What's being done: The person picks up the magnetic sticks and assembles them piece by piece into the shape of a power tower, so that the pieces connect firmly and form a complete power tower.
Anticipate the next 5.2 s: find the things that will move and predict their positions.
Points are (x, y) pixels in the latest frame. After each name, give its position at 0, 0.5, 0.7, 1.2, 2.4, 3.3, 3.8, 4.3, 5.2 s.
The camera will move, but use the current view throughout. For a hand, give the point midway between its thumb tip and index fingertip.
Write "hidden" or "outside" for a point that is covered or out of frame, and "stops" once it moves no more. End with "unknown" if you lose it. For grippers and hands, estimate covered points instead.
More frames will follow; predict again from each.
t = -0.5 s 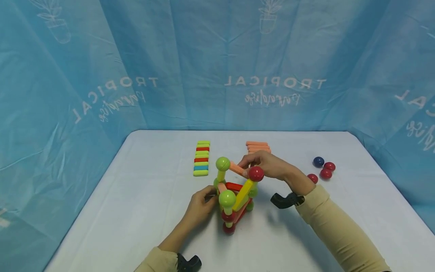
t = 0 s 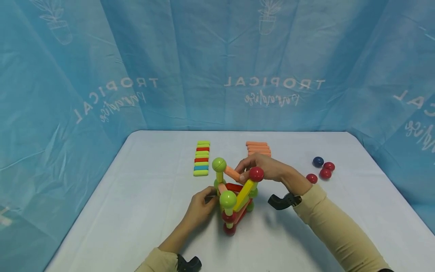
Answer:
magnetic stick-and-ball tower: (235, 196) (234, 197) (229, 200) (214, 212) (208, 210) (209, 204) (209, 204) (207, 206) (218, 214)
short lime magnetic stick: (228, 212) (230, 213) (233, 219) (234, 221) (227, 221) (222, 217) (223, 218) (224, 218) hidden
short lime magnetic stick: (220, 178) (219, 178) (211, 186) (194, 220) (188, 213) (190, 197) (190, 198) (187, 206) hidden
green magnetic ball: (228, 199) (228, 201) (233, 207) (236, 209) (228, 210) (222, 205) (222, 207) (224, 206) (241, 197)
red magnetic ball: (256, 175) (256, 175) (248, 172) (215, 175) (215, 172) (224, 166) (222, 168) (214, 169) (205, 178)
green magnetic ball: (219, 165) (219, 166) (210, 174) (191, 208) (184, 201) (187, 184) (187, 186) (184, 194) (201, 219)
long orange magnetic stick: (222, 188) (223, 190) (220, 199) (214, 218) (207, 215) (204, 204) (205, 205) (204, 209) (222, 217)
long yellow magnetic stick: (243, 195) (244, 195) (242, 192) (222, 194) (219, 193) (223, 189) (222, 190) (217, 188) (220, 194)
long orange magnetic stick: (234, 175) (234, 178) (228, 182) (205, 198) (201, 195) (205, 185) (205, 187) (201, 191) hidden
short lime magnetic stick: (200, 173) (200, 173) (200, 173) (200, 173) (212, 157) (205, 174) (204, 177) (199, 181) (203, 196)
left hand: (215, 193) (215, 195) (209, 202) (198, 227) (191, 225) (191, 212) (192, 212) (189, 220) (202, 241)
right hand: (233, 178) (232, 174) (229, 164) (201, 172) (209, 159) (204, 173) (200, 176) (199, 156) (205, 164)

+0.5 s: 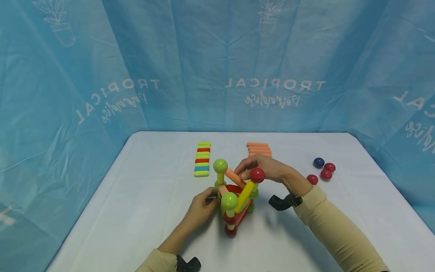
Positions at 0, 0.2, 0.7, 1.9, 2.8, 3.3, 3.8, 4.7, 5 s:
magnetic stick-and-ball tower: (235, 197) (230, 201) (215, 212) (209, 210) (210, 204) (209, 204) (207, 206) (219, 214) (224, 206)
short lime magnetic stick: (230, 213) (233, 219) (235, 221) (228, 222) (223, 217) (223, 218) (225, 218) hidden hidden
short lime magnetic stick: (220, 178) (211, 187) (195, 220) (189, 213) (191, 198) (191, 198) (187, 207) hidden hidden
green magnetic ball: (229, 202) (233, 208) (237, 210) (229, 210) (223, 206) (222, 207) (225, 207) (241, 198) (245, 180)
red magnetic ball: (257, 175) (249, 173) (216, 175) (216, 173) (224, 167) (222, 168) (215, 170) (205, 178) (205, 177)
green magnetic ball: (220, 166) (211, 175) (192, 208) (185, 201) (188, 185) (188, 186) (184, 195) (202, 219) (221, 213)
long orange magnetic stick: (224, 190) (220, 199) (215, 218) (208, 215) (205, 205) (205, 205) (205, 210) (223, 217) (235, 202)
long yellow magnetic stick: (245, 196) (243, 193) (223, 194) (220, 193) (223, 190) (223, 190) (218, 189) (220, 194) (224, 187)
long orange magnetic stick: (235, 178) (228, 183) (206, 198) (202, 195) (206, 186) (206, 187) (202, 192) hidden hidden
short lime magnetic stick: (201, 174) (201, 174) (201, 174) (213, 157) (206, 174) (204, 177) (200, 181) (204, 197) (213, 194)
short blue magnetic stick: (202, 168) (202, 168) (202, 168) (202, 168) (202, 168) (202, 168) (202, 168) (208, 162) (221, 154)
left hand: (216, 195) (210, 203) (199, 227) (192, 225) (192, 212) (192, 212) (190, 220) (203, 241) (217, 237)
right hand: (233, 175) (230, 165) (201, 172) (210, 159) (204, 174) (201, 176) (200, 156) (205, 165) (219, 157)

